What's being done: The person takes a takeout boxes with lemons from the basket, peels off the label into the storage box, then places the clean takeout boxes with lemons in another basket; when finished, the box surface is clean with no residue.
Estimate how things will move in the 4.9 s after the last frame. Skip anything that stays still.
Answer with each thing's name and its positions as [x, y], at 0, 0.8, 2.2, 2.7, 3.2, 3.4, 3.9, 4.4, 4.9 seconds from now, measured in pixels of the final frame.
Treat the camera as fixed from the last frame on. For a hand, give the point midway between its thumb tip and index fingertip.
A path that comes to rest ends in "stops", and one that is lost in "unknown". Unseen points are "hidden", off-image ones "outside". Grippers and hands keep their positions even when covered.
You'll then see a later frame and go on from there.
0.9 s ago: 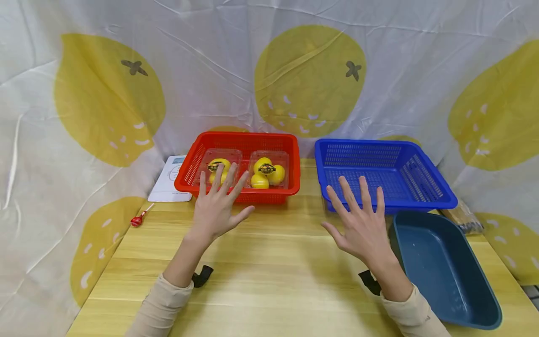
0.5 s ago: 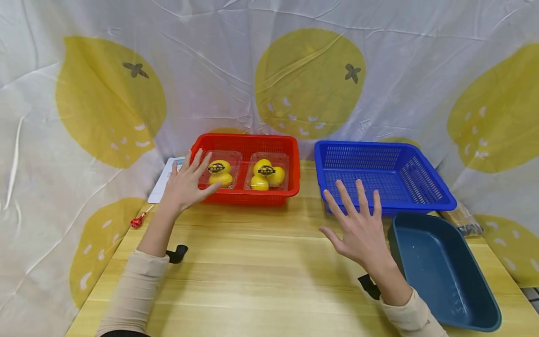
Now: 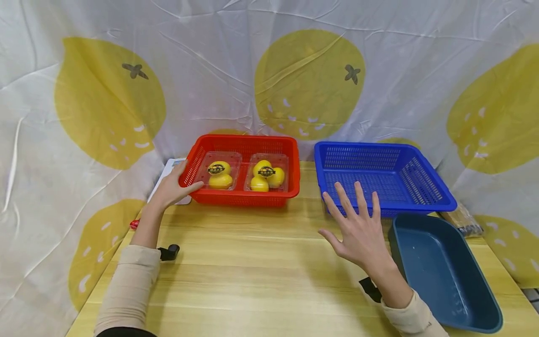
black and gold sticker label: [266, 171] [266, 171] [266, 171] [266, 171] [264, 170] [264, 171] [258, 173] [253, 169] [254, 168]
right hand: [316, 213] [310, 209] [265, 156] [261, 162] [260, 158] [263, 160] [263, 171] [262, 164] [261, 164]

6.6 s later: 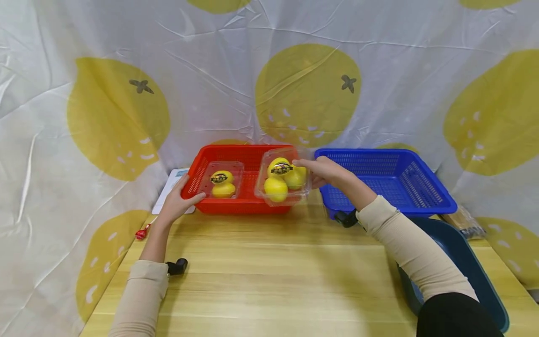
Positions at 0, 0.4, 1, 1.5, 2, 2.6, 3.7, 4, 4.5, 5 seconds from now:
clear plastic box with three lemons: [283, 176] [298, 187] [312, 217] [315, 247] [316, 254] stops
black and gold sticker label: [281, 168] [296, 180] [311, 212] [313, 243] [314, 251] stops
left hand: [189, 183] [189, 183] [188, 183] [188, 184] [188, 185] [187, 185] [200, 196] [220, 206] [259, 224] [284, 238]
right hand: [294, 171] [311, 183] [325, 218] [322, 241] [323, 251] [323, 249] stops

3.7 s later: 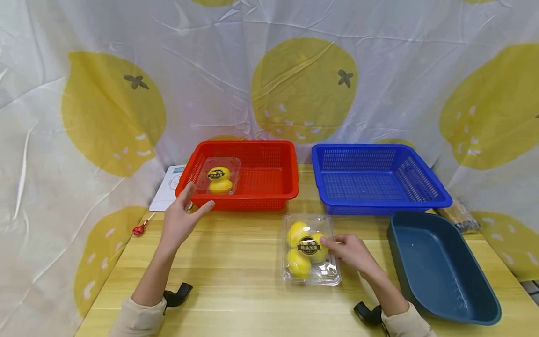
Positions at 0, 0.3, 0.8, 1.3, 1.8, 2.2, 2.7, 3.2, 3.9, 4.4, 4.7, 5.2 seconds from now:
left hand: [196, 193] [216, 202] [255, 220] [280, 234] stops
right hand: [318, 243] [318, 242] [317, 242] [318, 242] [316, 242] [316, 241] [321, 234] [320, 227] [303, 240] stops

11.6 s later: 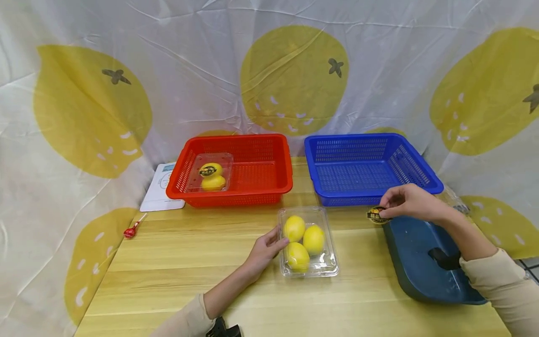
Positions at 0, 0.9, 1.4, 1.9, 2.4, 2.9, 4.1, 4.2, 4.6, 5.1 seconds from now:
black and gold sticker label: [378, 215] [403, 226] [405, 228] stops
right hand: [377, 214] [403, 225] [404, 228] [401, 230] [399, 231] [398, 233] [375, 208] [370, 208] [347, 215] [324, 229]

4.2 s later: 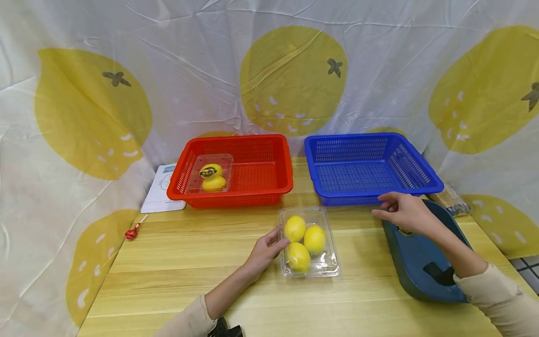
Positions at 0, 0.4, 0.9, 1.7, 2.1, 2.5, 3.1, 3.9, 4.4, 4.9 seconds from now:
right hand: [370, 207] [348, 214] [324, 229] [315, 238] [313, 236] [316, 238] [313, 235] stops

